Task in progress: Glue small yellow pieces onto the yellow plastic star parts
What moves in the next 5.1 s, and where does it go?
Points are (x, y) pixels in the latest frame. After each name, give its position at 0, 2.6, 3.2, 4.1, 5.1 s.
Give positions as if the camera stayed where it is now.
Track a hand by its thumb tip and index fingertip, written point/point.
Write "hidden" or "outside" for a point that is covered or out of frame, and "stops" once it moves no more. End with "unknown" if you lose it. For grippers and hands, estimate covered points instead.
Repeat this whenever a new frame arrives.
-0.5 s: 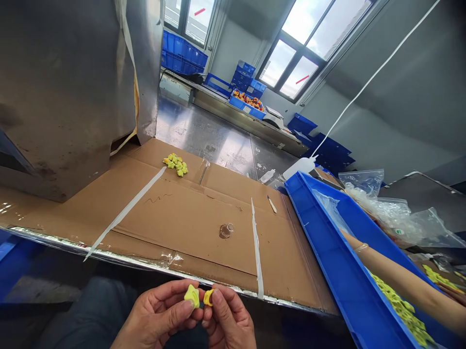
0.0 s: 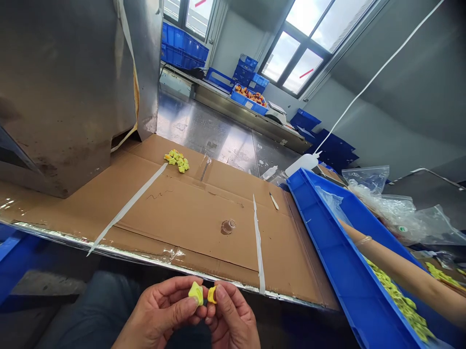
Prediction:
yellow plastic star: (196, 293) hidden (191, 261) stops
small yellow ring piece: (212, 295) (232, 291) (233, 259) (234, 224) (232, 221)
right hand: (217, 287)/(215, 285) (239, 283)/(232, 281) (237, 218)/(233, 219) stops

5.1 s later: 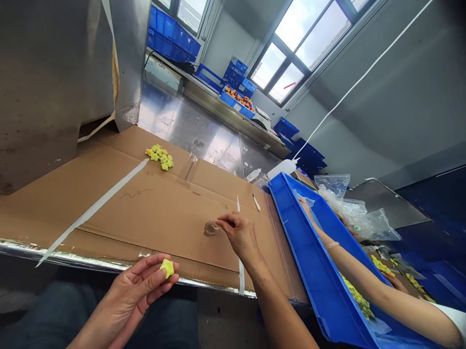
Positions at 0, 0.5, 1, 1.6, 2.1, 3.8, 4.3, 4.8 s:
yellow plastic star: (167, 268) (166, 268) (167, 268) (170, 273) (167, 274) hidden hidden (160, 305)
small yellow ring piece: (216, 222) hidden hidden (225, 221) (219, 224) (171, 293) stops
right hand: (220, 220)/(216, 221) (218, 220)/(214, 222) (219, 221)/(213, 225) (227, 216)/(226, 219) (220, 219)/(222, 222) (173, 291)/(170, 289) (175, 297)/(174, 291) (173, 292)/(170, 292)

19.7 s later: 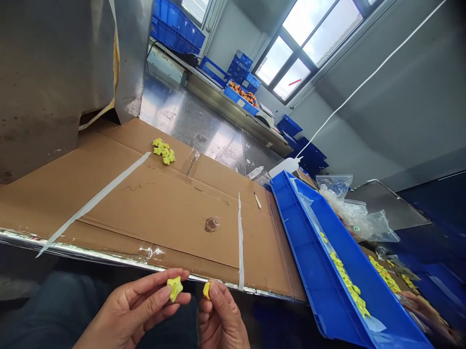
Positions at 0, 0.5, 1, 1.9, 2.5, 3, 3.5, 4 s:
yellow plastic star: (175, 287) (172, 274) (172, 265) (170, 259) stops
small yellow ring piece: (207, 290) (205, 303) (209, 287) (229, 231) hidden hidden hidden (225, 217)
left hand: (174, 285)/(182, 271) (177, 276)/(179, 264) (175, 262)/(177, 253) (172, 258)/(171, 250) (173, 258)/(172, 252) stops
right hand: (212, 286)/(213, 284) (201, 308)/(213, 307) (213, 287)/(215, 282) (233, 227)/(231, 231) (222, 217)/(221, 220) (219, 217)/(217, 219) (218, 215)/(217, 218) (227, 211)/(227, 217)

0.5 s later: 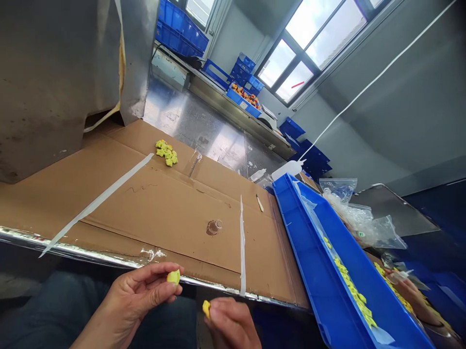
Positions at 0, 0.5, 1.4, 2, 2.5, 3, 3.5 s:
yellow plastic star: (173, 277) (173, 268) (171, 262) stops
small yellow ring piece: (206, 308) (210, 291) (232, 234) hidden hidden hidden (227, 219)
left hand: (178, 279)/(180, 266) (176, 265)/(178, 255) (173, 261)/(172, 252) (174, 261)/(174, 254) stops
right hand: (202, 312)/(214, 312) (214, 291)/(216, 286) (235, 230)/(233, 234) (223, 219)/(223, 223) (221, 219)/(219, 222) (220, 218)/(218, 220) (230, 213)/(229, 219)

